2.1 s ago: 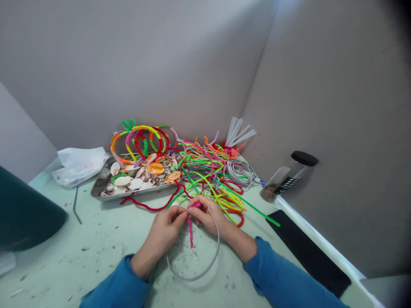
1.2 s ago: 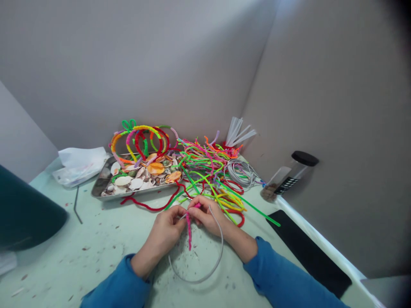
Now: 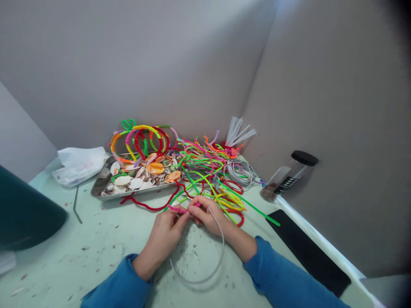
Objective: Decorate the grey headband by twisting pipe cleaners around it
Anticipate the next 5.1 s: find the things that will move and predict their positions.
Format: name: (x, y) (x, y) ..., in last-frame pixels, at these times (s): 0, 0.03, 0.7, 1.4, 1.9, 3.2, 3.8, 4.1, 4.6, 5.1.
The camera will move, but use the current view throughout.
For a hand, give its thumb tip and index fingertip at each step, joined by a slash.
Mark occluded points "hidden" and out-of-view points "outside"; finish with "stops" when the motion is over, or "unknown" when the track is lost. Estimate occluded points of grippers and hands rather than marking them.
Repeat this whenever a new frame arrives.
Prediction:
grey headband: (200, 282) (200, 282) (195, 279) (197, 279) (197, 281) (205, 278) (208, 271) (204, 263) (192, 252) (186, 268)
pink pipe cleaner: (183, 210) (183, 211) (182, 209) (184, 209) (187, 209) (192, 207) (195, 205) (194, 206) (189, 212) (188, 209)
left hand: (191, 213)/(192, 219) (190, 212)/(191, 219) (192, 211)/(190, 222) (189, 207)/(187, 225) (188, 206)/(185, 223) (185, 207)/(191, 206) (189, 214)/(192, 205) (191, 212)/(193, 208) (190, 209)/(190, 212) (188, 208)/(187, 209)
right hand: (190, 207)/(191, 212) (190, 207)/(191, 213) (190, 209)/(190, 212) (191, 208)/(192, 211) (190, 208)/(191, 211) (195, 204)/(196, 207) (198, 201)/(197, 203) (197, 201)/(196, 204) (193, 205)/(192, 207) (191, 210)/(191, 207)

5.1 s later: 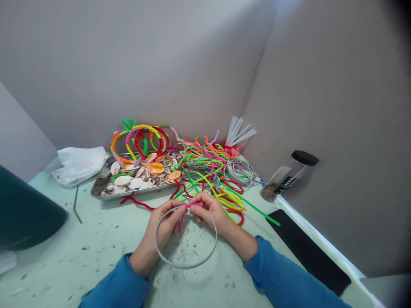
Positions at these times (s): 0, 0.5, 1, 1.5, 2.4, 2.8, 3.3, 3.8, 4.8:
grey headband: (185, 267) (169, 237) (172, 243) (178, 254) (181, 243) (187, 251) (188, 257) (192, 259) (194, 249)

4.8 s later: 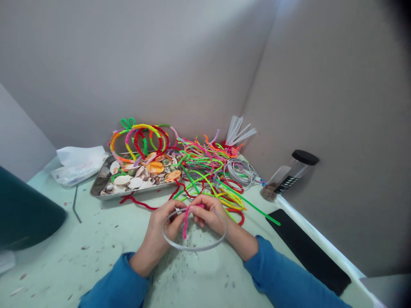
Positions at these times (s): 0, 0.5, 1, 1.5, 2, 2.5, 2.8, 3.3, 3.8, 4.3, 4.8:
grey headband: (195, 249) (196, 250) (195, 261) (192, 270) (190, 259) (191, 257) (193, 254) (193, 256) (195, 260) (193, 256) (190, 251)
left hand: (185, 213)/(186, 211) (185, 213)/(186, 211) (186, 212)/(186, 212) (188, 210)/(184, 215) (187, 208)/(186, 215) (187, 208)/(183, 209) (184, 209)/(187, 208) (186, 210)/(191, 204) (186, 209)/(190, 207) (188, 210)/(187, 212) (191, 208)/(188, 211)

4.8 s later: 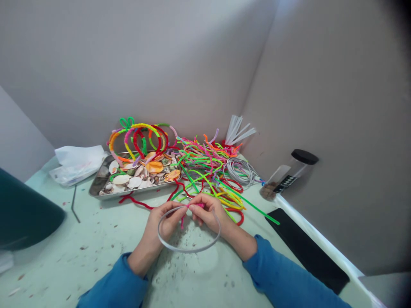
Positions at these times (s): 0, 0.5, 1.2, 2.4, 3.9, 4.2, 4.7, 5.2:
grey headband: (189, 251) (180, 247) (182, 223) (192, 225) (192, 244) (190, 256) (188, 254) (196, 251)
pink pipe cleaner: (189, 206) (190, 206) (192, 209) (189, 209) (190, 209) (192, 206) (192, 205) (197, 203)
left hand: (190, 207)/(187, 210) (189, 206)/(185, 211) (188, 208)/(185, 221) (189, 212)/(189, 220) (191, 212)/(191, 211) (190, 210)/(188, 218) (190, 209)/(187, 216) (181, 201)/(187, 210)

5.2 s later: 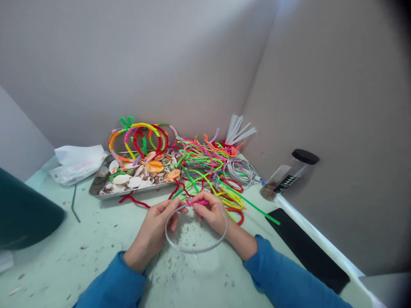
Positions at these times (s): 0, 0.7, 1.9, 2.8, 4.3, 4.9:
grey headband: (196, 251) (192, 286) (193, 289) (195, 292) (193, 285) (191, 282)
pink pipe cleaner: (197, 203) (195, 208) (193, 209) (196, 215) (200, 216) (199, 216)
left hand: (181, 200)/(187, 210) (190, 210)/(187, 217) (187, 208)/(184, 221) (191, 214)/(185, 225) stops
right hand: (193, 205)/(192, 205) (191, 211)/(190, 209) (190, 213)/(189, 212) (191, 218)/(190, 218) (193, 219)/(194, 220) (193, 218)/(193, 220)

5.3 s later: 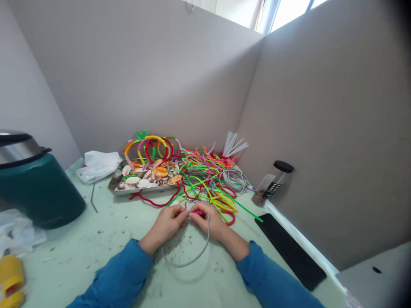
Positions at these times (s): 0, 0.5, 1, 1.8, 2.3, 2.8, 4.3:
grey headband: (186, 264) (186, 268) (198, 263) (188, 274) (187, 279) (184, 270) (190, 277)
pink pipe cleaner: (196, 212) (196, 213) (196, 212) (196, 214) (196, 217) (196, 221) (189, 220)
left hand: (190, 211)/(185, 221) (189, 213)/(184, 223) (189, 211)/(184, 222) (188, 215)/(184, 226) (188, 217)/(183, 229) (189, 220)/(183, 230) (192, 221)/(184, 227)
right hand: (191, 215)/(191, 217) (190, 215)/(191, 217) (191, 215)/(190, 216) (190, 218)/(190, 220) (191, 220)/(190, 221) (190, 225)/(189, 226) (189, 221)/(192, 222)

